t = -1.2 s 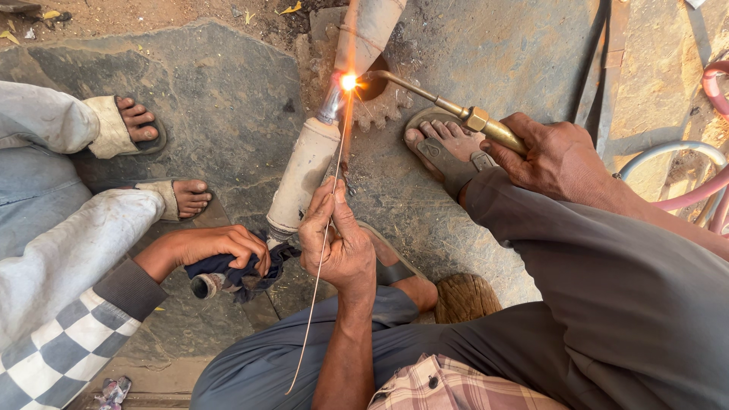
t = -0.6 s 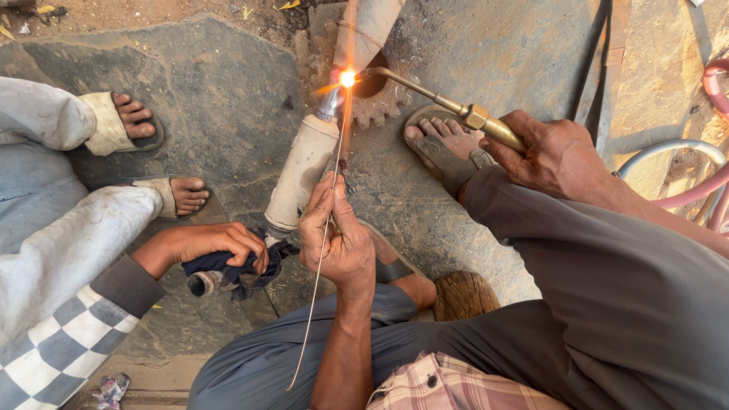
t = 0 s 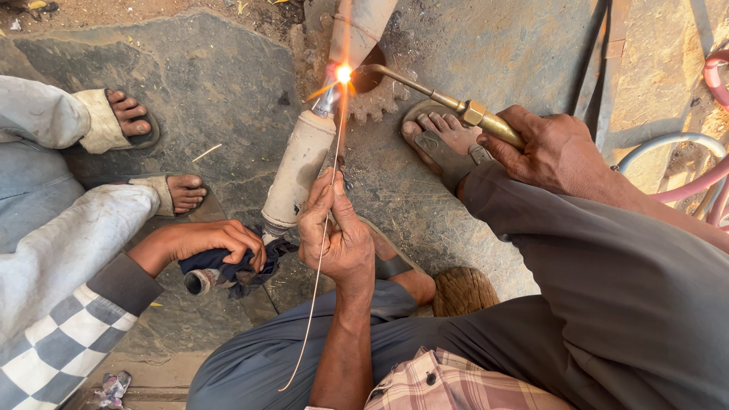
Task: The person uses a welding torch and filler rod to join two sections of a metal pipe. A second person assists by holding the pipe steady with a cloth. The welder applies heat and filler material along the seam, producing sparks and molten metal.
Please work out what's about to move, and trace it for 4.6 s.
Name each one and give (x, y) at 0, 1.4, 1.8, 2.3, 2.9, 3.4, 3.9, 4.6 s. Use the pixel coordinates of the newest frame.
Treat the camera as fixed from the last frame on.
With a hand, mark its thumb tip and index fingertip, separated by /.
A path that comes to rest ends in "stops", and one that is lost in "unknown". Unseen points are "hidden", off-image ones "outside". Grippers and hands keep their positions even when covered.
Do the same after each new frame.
brass welding torch: (466, 109) (464, 107) (500, 93) (487, 98) (465, 102) stops
thin metal filler rod: (323, 244) (330, 237) (334, 234) (329, 233) (292, 236) (285, 232) stops
left hand: (342, 189)/(331, 188) (344, 185)/(335, 184) (346, 181)/(339, 180) (345, 191)/(331, 192) (325, 181)/(308, 176) (312, 192)/(295, 186) (309, 194)/(295, 189) (263, 201)/(287, 183)
right hand: (488, 153)/(492, 130) (484, 147)/(495, 126) (503, 130)/(514, 120) (498, 137)/(509, 125) (484, 138)/(498, 124) (483, 140)/(496, 122) (483, 143)/(499, 128) (484, 144)/(496, 129)

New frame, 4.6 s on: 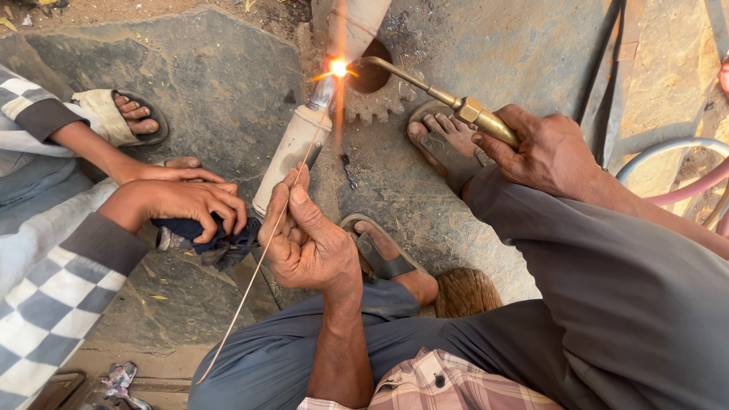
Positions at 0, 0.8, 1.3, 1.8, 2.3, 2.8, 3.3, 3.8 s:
thin metal filler rod: (273, 233) (267, 224) (270, 224) (274, 217) (265, 217) (262, 216) (273, 214) (275, 215)
left hand: (254, 200)/(281, 182) (206, 241)/(210, 227) (296, 186)/(275, 175) (299, 188)/(286, 183) (226, 276)/(206, 231) (195, 258)/(206, 236) (296, 182)/(283, 178) (299, 182)/(286, 178)
right hand: (479, 145)/(494, 130) (478, 137)/(493, 122) (482, 138)/(498, 124) (484, 137)/(498, 120) (476, 133)/(488, 115) (476, 137)/(487, 117) stops

